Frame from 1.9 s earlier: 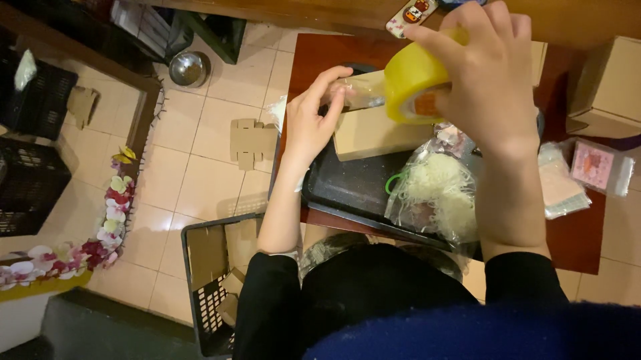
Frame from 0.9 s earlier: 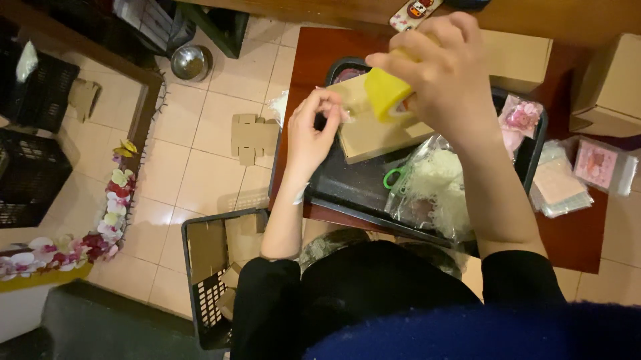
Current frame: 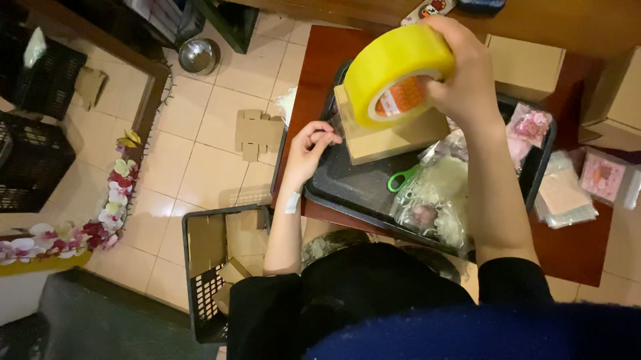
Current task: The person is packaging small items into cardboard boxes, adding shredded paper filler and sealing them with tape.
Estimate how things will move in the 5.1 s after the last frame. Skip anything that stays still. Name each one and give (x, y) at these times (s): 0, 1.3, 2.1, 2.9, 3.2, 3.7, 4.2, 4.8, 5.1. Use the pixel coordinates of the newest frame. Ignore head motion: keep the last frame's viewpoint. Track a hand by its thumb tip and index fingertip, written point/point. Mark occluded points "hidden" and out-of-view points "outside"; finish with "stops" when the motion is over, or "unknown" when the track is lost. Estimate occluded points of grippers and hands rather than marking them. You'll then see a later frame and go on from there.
yellow packing tape roll: (398, 77) (454, 63) (485, 69) (482, 85) (483, 82) (491, 81) (504, 80) (496, 78) (496, 78)
large taped cardboard box: (391, 128) (398, 113) (401, 102) (398, 105) (395, 102) (385, 103) (391, 107) (383, 105) (383, 106)
green-handled scissors: (407, 177) (407, 177) (407, 177) (407, 177) (407, 177) (407, 177) (407, 177) (437, 143) (438, 151)
clear bag of shredded paper: (437, 196) (437, 196) (437, 196) (437, 196) (437, 196) (459, 189) (483, 176) (486, 173) (495, 168)
left hand: (330, 135)/(331, 131) (376, 153)/(367, 78) (375, 150)/(367, 74) (363, 154)/(366, 80) (362, 152)/(364, 74) (430, 118)/(468, 96) (428, 117)/(477, 92) (420, 139)/(465, 93) (415, 141)/(467, 93)
right hand: (426, 72)/(426, 28) (485, 73)/(481, 36) (509, 80)/(514, 44) (514, 97)/(493, 53) (503, 95)/(523, 22) (419, 196)/(419, 180) (410, 195)/(403, 182) (421, 178)/(410, 156) (418, 158)/(424, 143)

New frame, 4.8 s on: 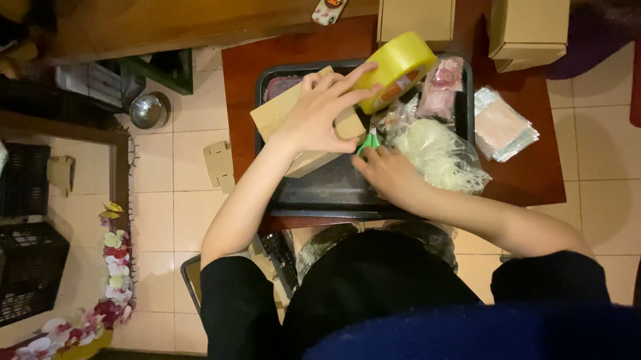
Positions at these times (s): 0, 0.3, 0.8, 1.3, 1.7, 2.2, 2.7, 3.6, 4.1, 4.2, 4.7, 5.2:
large taped cardboard box: (306, 122) (308, 122) (307, 124) (299, 132) (297, 134) stops
green-handled scissors: (371, 142) (372, 149) (374, 146) (374, 146) (374, 146) (367, 144) (369, 138) (388, 152) (387, 141) (386, 141) (383, 138) (378, 138)
clear bag of shredded paper: (437, 155) (443, 149) (450, 133) (452, 126) (459, 125) (454, 135) stops
left hand: (354, 142)/(376, 92) (352, 145)/(378, 92) (352, 146)/(381, 92) (336, 161)/(368, 110) (339, 164)/(362, 114) (338, 162)/(359, 111) (341, 161)/(360, 112) (340, 166)/(354, 86) (339, 165)/(354, 89) (339, 165)/(353, 89) (339, 167)/(357, 95) (338, 165)/(351, 88)
right hand: (377, 176)/(360, 159) (368, 159)/(370, 144) (373, 124)/(385, 111) (367, 129)/(384, 114) (374, 128)/(384, 91) (361, 157)/(381, 148) (363, 157)/(389, 160) (394, 164)/(395, 166) (389, 150)/(384, 155) (384, 152)/(382, 154) (382, 148)/(381, 152) (379, 145)/(370, 150)

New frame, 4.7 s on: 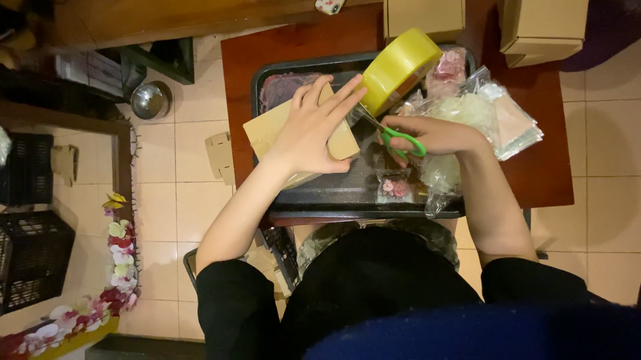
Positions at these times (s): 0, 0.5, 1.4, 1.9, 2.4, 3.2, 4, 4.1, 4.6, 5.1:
green-handled scissors: (390, 133) (385, 134) (390, 143) (379, 136) (380, 147) stops
left hand: (345, 164)/(362, 90) (344, 162)/(356, 83) (343, 162)/(353, 105) (343, 161)/(352, 116) (344, 162)/(352, 119) (345, 163)/(352, 120) (346, 164)/(348, 125) stops
right hand: (388, 144)/(388, 148) (386, 141)/(377, 146) (387, 165)/(391, 162) (391, 158)/(392, 118) (374, 130)/(385, 128) (368, 120)/(369, 115) (370, 118)/(381, 98) (369, 118)/(382, 97) (365, 129)/(384, 105) (376, 107)/(381, 89)

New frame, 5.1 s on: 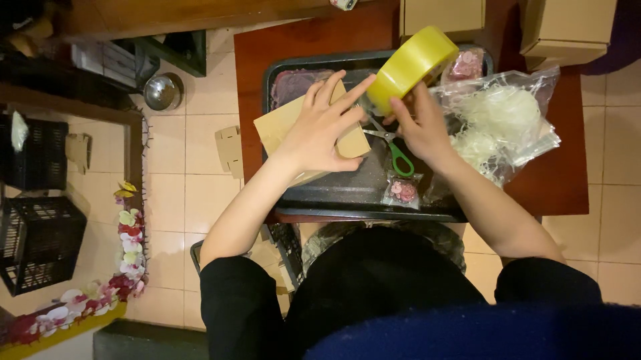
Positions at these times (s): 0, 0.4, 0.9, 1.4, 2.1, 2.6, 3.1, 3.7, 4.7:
large taped cardboard box: (311, 131) (310, 130) (310, 131) (308, 134) (306, 145) stops
left hand: (355, 160)/(357, 122) (356, 163)/(355, 132) (359, 170)/(355, 107) (354, 165)/(356, 109) (344, 134)/(371, 87) (355, 141)/(372, 85) (358, 143)/(375, 86) (359, 141)/(374, 87) (348, 116)/(372, 81)
right hand: (391, 101)/(396, 82) (402, 88)/(399, 79) (397, 92)/(398, 81) (395, 98)/(398, 81) (403, 157)/(404, 135) (410, 162)/(406, 139) (395, 161)/(390, 144) (394, 151)/(393, 141) (391, 161)/(388, 140)

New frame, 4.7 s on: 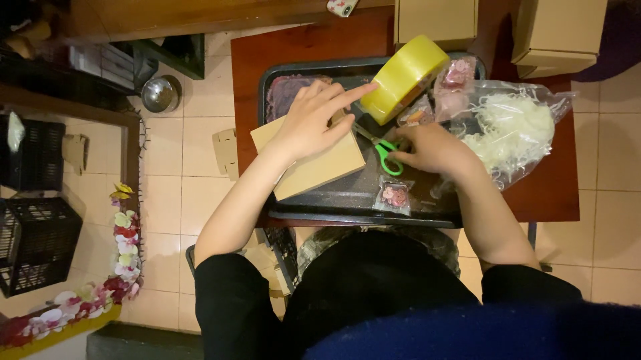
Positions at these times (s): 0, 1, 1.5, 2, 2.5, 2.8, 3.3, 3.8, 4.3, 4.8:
yellow packing tape roll: (405, 79) (406, 78) (404, 79) (409, 72) (410, 71) (404, 77) (393, 86) (360, 91) (354, 88) hidden
large taped cardboard box: (307, 151) (309, 151) (311, 146) (308, 140) (224, 39) (251, 14) (261, 16) (236, 37) (244, 88) (319, 66)
green-handled scissors: (381, 147) (396, 148) stops
small folded cardboard box: (562, 27) (562, 27) (562, 27) (562, 27) (562, 27) (562, 27) (562, 27) (562, 27) (562, 27) outside
left hand: (349, 118)/(372, 84) (344, 121)/(371, 78) (351, 115)/(372, 76) (328, 182)/(331, 103) (253, 70)/outside (283, 57)/outside (287, 53)/outside (272, 87)/(249, 1) (280, 139)/(258, 61) (350, 120)/(360, 29)
right hand: (391, 164)/(388, 142) (368, 153)/(352, 113) (431, 92)/(438, 50) (426, 84)/(438, 45) (425, 86)/(436, 41) (422, 89)/(426, 47) (408, 96)/(402, 58) (372, 69)/(356, 44) (352, 72)/(342, 42) (496, 18)/outside

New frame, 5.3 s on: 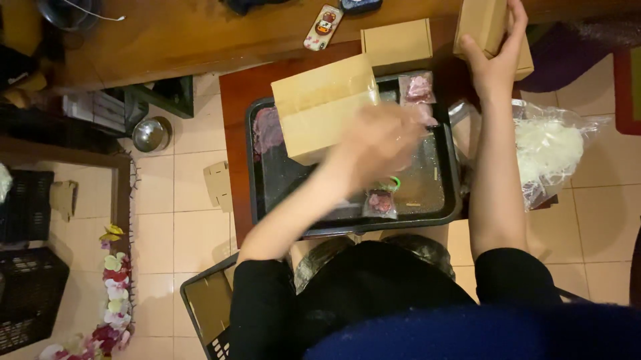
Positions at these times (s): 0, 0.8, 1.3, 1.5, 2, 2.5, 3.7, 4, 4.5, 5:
green-handled scissors: (389, 180) (389, 180) (377, 170) (376, 174) (400, 188) (357, 184) (341, 190) stops
clear bag of shredded paper: (546, 150) (471, 141) (328, 203) (325, 201) (324, 203) (318, 209) (298, 216) stops
small folded cardboard box: (485, 25) (489, 38) (519, 63) (519, 63) (519, 63) (519, 63) (321, 113) (299, 120) (306, 110) (312, 145)
small folded cardboard box: (397, 45) (397, 45) (397, 45) (397, 45) (397, 45) (397, 45) (397, 45) (397, 45) (394, 46) (297, 105)
left hand: (406, 151)/(417, 127) (451, 181)/(450, 160) (293, 197)/(306, 190) (312, 205)/(307, 189) (318, 209)/(309, 175) (313, 211)/(304, 175) (312, 171)/(278, 102) (302, 150)/(258, 96) (315, 144)/(253, 88) (337, 154)/(252, 87)
right hand: (469, 47)/(511, 1) (482, 58)/(515, 5) (396, 171)/(398, 156) (391, 182)/(388, 160) (418, 193)/(417, 176) (373, 190)/(364, 183) (352, 157)/(341, 129) (366, 80)/(359, 52) (396, 76)/(409, 21) (319, 142)/(315, 56)

